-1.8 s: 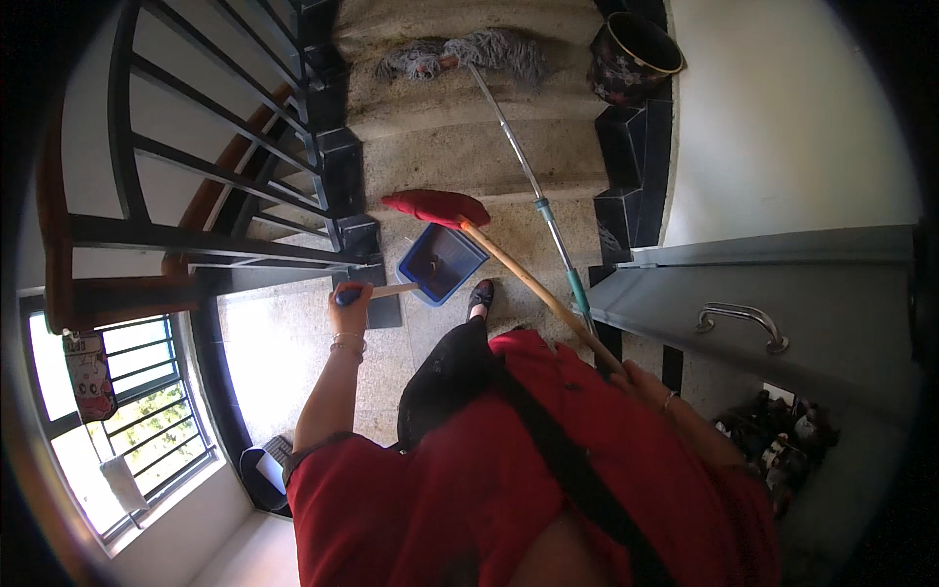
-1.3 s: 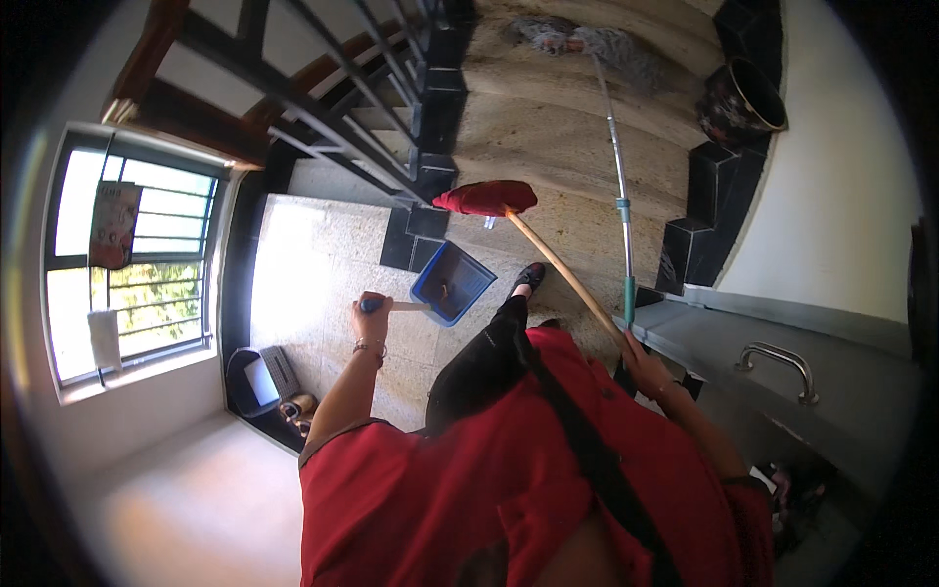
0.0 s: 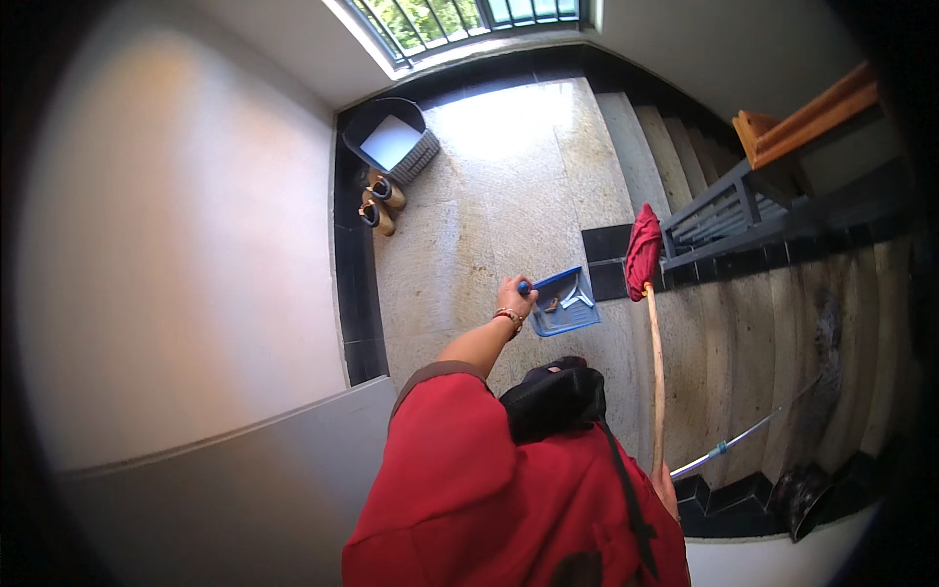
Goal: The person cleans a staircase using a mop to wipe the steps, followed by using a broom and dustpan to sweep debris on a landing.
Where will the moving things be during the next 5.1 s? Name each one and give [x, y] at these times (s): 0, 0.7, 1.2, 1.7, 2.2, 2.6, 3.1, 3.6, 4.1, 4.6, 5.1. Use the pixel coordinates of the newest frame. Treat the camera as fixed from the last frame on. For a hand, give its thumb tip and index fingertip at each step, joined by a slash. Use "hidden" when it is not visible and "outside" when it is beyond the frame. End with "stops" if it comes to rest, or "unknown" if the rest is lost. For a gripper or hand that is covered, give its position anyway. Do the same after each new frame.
red broom with wooden handle: [656, 345] [606, 373] [549, 333] [369, 291] [389, 283] [451, 313] [593, 271] [503, 91] [519, 62] [613, 148] [563, 281]
blue long-handled dustpan: [560, 301] [444, 375] [453, 456] [442, 452] [455, 442] [451, 440] [429, 352] [419, 258] [434, 181] [447, 143] [461, 154]
left hand: [534, 294]/[528, 287] [399, 409]/[392, 409] [424, 500]/[423, 503] [439, 525]/[441, 525] [452, 521]/[456, 519] [434, 506]/[437, 507] [387, 421]/[389, 424] [357, 332]/[356, 337] [340, 223]/[334, 229] [353, 156]/[347, 155] [383, 131]/[380, 131]
right hand: [654, 475]/[659, 459] [654, 465]/[660, 436] [661, 395]/[654, 376] [446, 295]/[433, 282] [461, 295]/[440, 285] [563, 305]/[527, 301] [703, 350]/[681, 316] [548, 141]/[547, 134] [561, 94]/[556, 88] [639, 220]/[642, 211] [513, 374]/[533, 367]

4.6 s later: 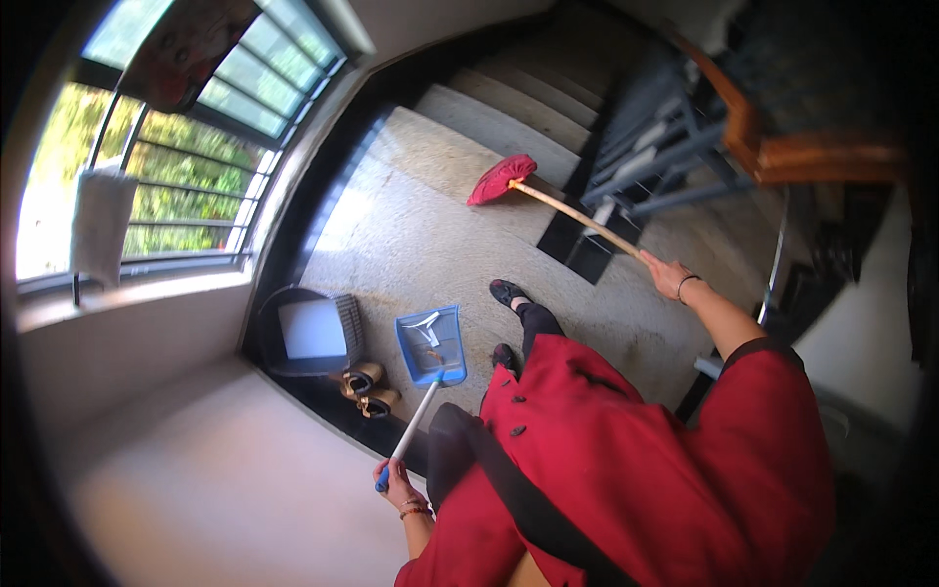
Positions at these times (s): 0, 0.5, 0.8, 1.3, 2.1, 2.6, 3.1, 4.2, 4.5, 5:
red broom with wooden handle: [565, 210] [626, 356] [634, 337] [678, 411] [736, 434] [686, 442] [637, 483] [610, 492] [630, 493] [669, 458]
blue long-handled dustpan: [431, 355] [457, 354] [491, 347] [564, 353] [659, 373] [637, 340] [650, 350] [667, 362] [664, 370] [655, 366]
left hand: [392, 459]/[384, 461] [382, 415]/[375, 413] [402, 396]/[393, 394] [484, 387]/[475, 381] [625, 368]/[628, 360] [610, 299]/[608, 296] [650, 291]/[653, 281] [666, 333]/[673, 333] [657, 350]/[663, 351] [649, 354]/[653, 352]
right hand: [653, 270]/[642, 253] [661, 444]/[664, 425] [669, 428]/[667, 410] [675, 488]/[677, 474] [706, 455]/[704, 451] [632, 484]/[645, 478] [581, 523]/[580, 520] [553, 540]/[569, 532] [599, 519]/[597, 515] [633, 541]/[633, 523]

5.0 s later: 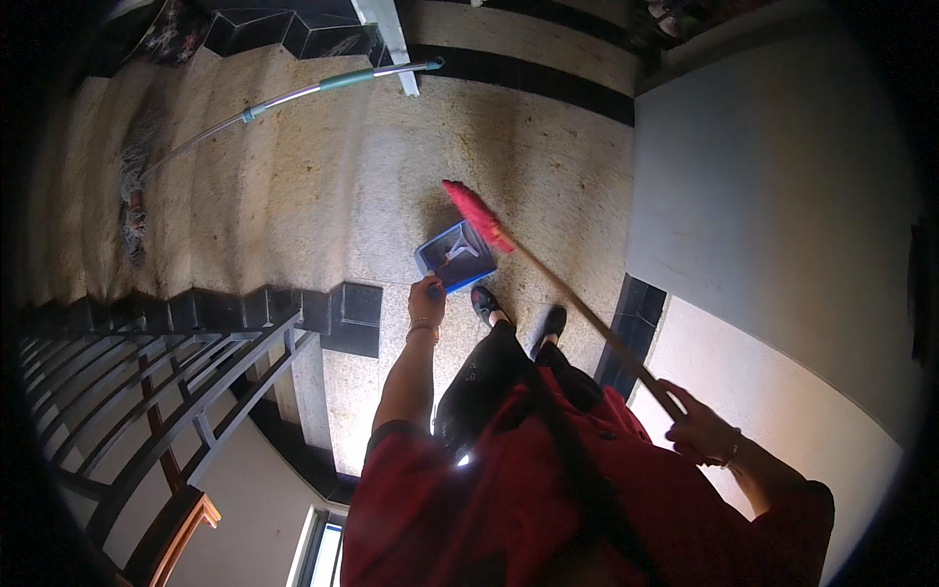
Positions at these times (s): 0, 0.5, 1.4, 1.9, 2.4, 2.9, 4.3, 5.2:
red broom with wooden handle: [569, 295] [524, 308] [526, 268] [613, 206] [463, 178] [326, 100] hidden [127, 359]
blue long-handled dustpan: [455, 260] [434, 283] [419, 317] [311, 265] [118, 177] [67, 198] [171, 245] [179, 227]
left hand: [441, 287]/[437, 281] [414, 332]/[407, 324] [386, 368]/[381, 366] [280, 454]/[279, 449] [103, 402]/[107, 401] [50, 385]/[54, 382] [163, 286]/[158, 293] [150, 290]/[153, 308]
right hand: [672, 435]/[663, 381] [636, 415]/[619, 366] [677, 380]/[660, 329] [655, 256]/[659, 248] [763, 240]/[740, 232] outside unknown

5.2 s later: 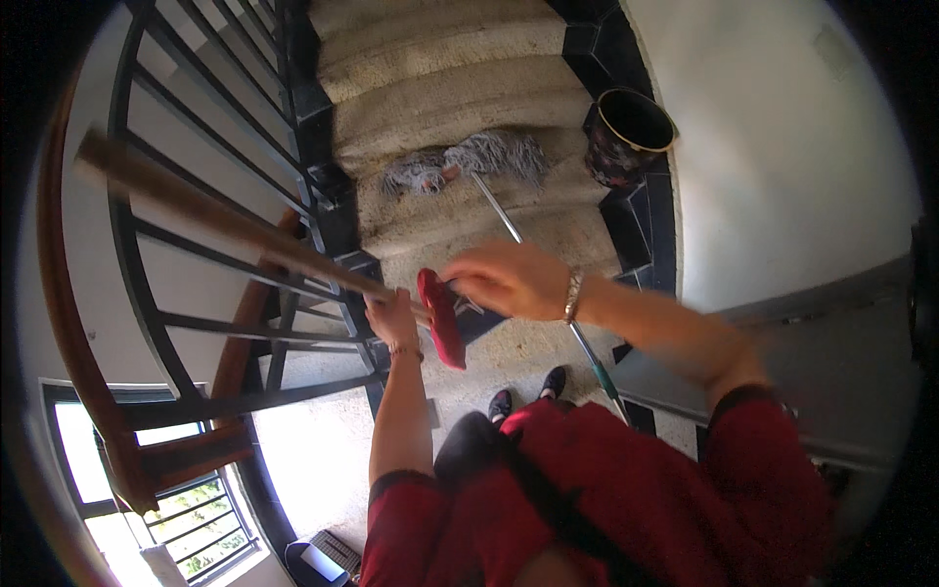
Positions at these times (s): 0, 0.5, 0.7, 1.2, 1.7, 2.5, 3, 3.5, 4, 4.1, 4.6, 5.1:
red broom with wooden handle: [315, 264] [306, 354] [327, 349] [311, 307] [312, 274] [327, 248] [324, 263] [310, 304] [322, 313] [330, 310] [324, 302] [330, 292]
blue long-handled dustpan: [472, 318] [486, 286] [487, 282] [483, 292] [484, 307] [485, 307] [484, 304] [481, 303] [487, 301] [492, 296] [490, 301] [496, 304]
gray string mop with metal handle: [516, 235] [520, 248] [519, 251] [576, 292] [641, 322] [680, 343] [669, 319] [626, 313] [631, 323] [635, 296] [645, 337] [622, 383]
left hand: [401, 292]/[382, 293] [361, 324]/[357, 324] [344, 333]/[335, 332] [346, 298]/[342, 301] [367, 280]/[360, 279] [370, 262]/[357, 260] [367, 269]/[357, 268] [344, 295]/[333, 288] [351, 304]/[340, 297] [355, 303]/[343, 296] [357, 295]/[347, 291] [363, 286]/[354, 285]
right hand: [470, 303]/[459, 289] [559, 333]/[578, 315] [548, 333]/[552, 325] [606, 403]/[606, 392] [652, 443]/[655, 429] [673, 478]/[682, 470] [661, 433]/[668, 416] [620, 378]/[626, 372] [627, 403]/[634, 394] [630, 375]/[638, 369] [635, 411]/[635, 416] [604, 456]/[605, 463]

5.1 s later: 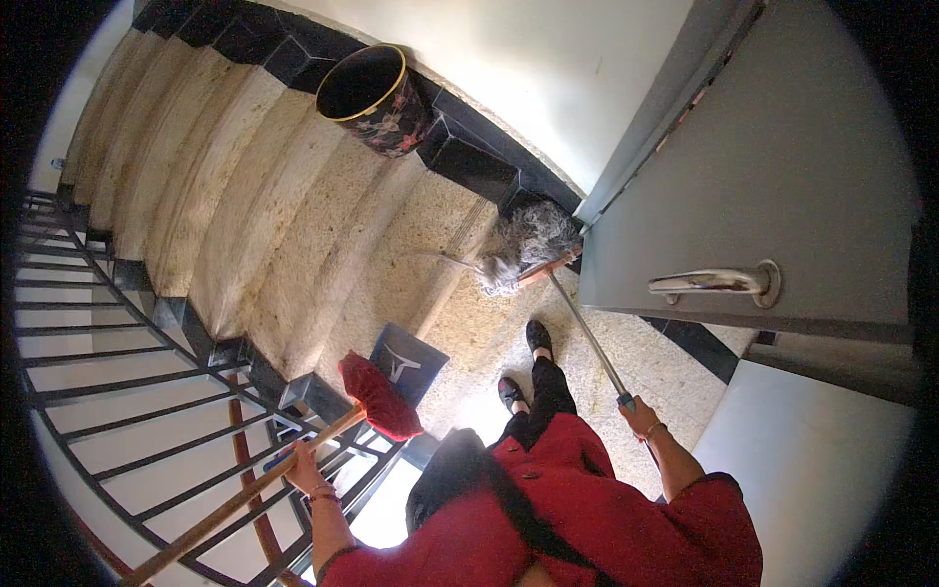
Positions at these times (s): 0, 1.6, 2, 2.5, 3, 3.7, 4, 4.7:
red broom with wooden handle: [276, 471] [351, 45] [383, 44] [378, 47] [344, 268] stops
blue long-handled dustpan: [403, 367] [480, 205] [488, 201] [476, 205] [496, 216] stops
gray string mop with metal handle: [585, 329] [572, 323] [580, 321] [574, 324] [582, 324] [590, 311] [571, 341] [422, 474]
left hand: [297, 443]/[293, 445] [408, 108]/[392, 97] [429, 106]/[395, 111] [420, 117]/[410, 129] [493, 294]/[493, 289] [636, 365]/[640, 350] [636, 379]/[635, 363] [481, 457]/[483, 447]
right hand: [619, 407]/[629, 409] [606, 420]/[621, 416] [613, 417]/[629, 411] [609, 417]/[625, 408] [623, 419]/[634, 405] [679, 432]/[687, 411] [713, 447]/[691, 403] [524, 494]/[499, 467]

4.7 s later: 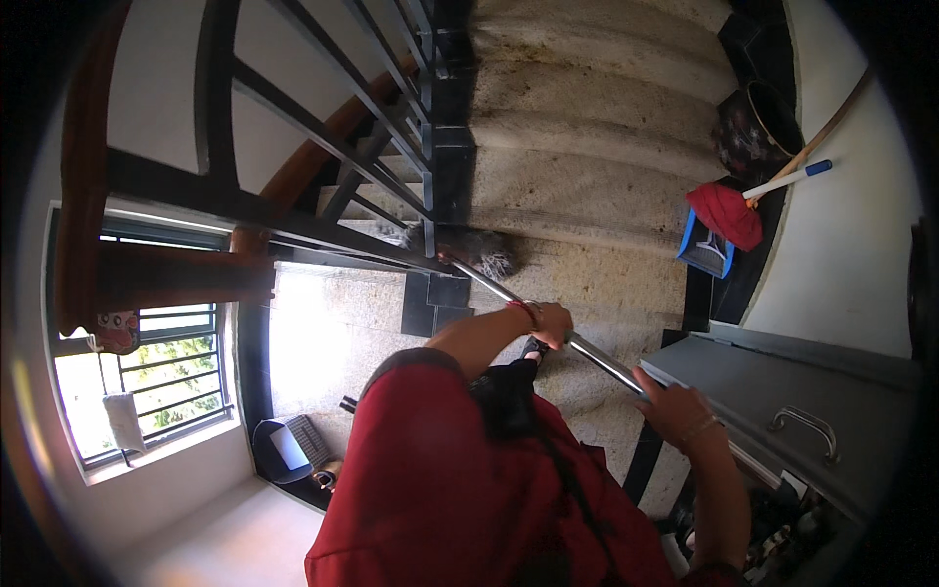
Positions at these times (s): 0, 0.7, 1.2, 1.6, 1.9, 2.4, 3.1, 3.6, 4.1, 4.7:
gray string mop with metal handle: [514, 299] [613, 402] [564, 352] [503, 308] [492, 276] [480, 272] [557, 305] [564, 262] [504, 298] [521, 353]
left hand: [554, 345]/[559, 340] [619, 456]/[628, 450] [570, 450]/[575, 445] [519, 389]/[520, 386] [498, 353]/[502, 345] [483, 335]/[491, 328] [604, 383]/[625, 378] [575, 245]/[575, 226] [565, 349]/[561, 329] [550, 390]/[561, 382]
right hand: [642, 409]/[641, 370] [635, 569]/[655, 548] [563, 562]/[597, 534] [517, 499]/[531, 466] [500, 462]/[514, 426] [494, 443]/[505, 408] [665, 530]/[675, 502] [681, 399]/[677, 354] [675, 474]/[671, 430] [633, 511]/[638, 493]

